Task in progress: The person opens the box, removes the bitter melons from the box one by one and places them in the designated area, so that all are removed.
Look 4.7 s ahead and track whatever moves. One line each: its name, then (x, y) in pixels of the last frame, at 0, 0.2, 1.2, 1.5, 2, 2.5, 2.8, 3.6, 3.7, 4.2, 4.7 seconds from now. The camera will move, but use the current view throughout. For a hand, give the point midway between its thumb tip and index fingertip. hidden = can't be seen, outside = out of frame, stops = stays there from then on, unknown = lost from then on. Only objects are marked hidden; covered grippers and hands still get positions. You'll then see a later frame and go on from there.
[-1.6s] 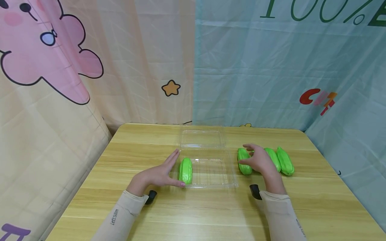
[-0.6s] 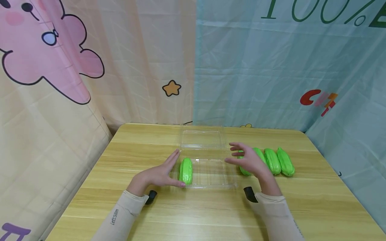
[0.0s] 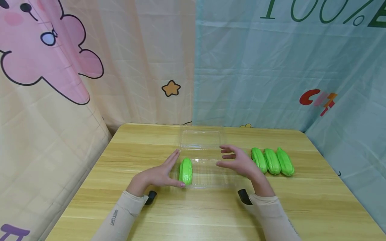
right hand: (217, 155) (211, 159) (201, 164) (198, 165) (196, 167) (190, 171) (186, 172) (182, 173) stops

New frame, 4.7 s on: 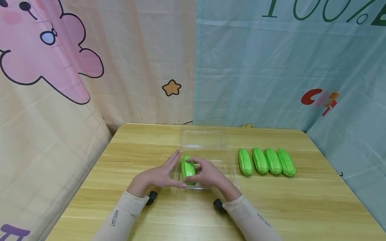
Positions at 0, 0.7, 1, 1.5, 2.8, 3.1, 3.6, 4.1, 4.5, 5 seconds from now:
green bitter melon: (189, 170) (192, 166) (196, 163) (202, 161) (230, 159) (237, 161) (246, 165) (255, 170) (262, 175) (272, 184)
right hand: (183, 171) (187, 166) (192, 164) (199, 161) (229, 160) (236, 161) (245, 164) (255, 169) (262, 173) (273, 183)

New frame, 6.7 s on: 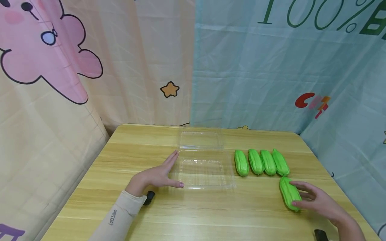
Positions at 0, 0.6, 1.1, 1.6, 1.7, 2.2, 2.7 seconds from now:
right hand: (292, 192) (296, 180) (289, 165) (265, 158) (260, 157) (234, 153) unknown

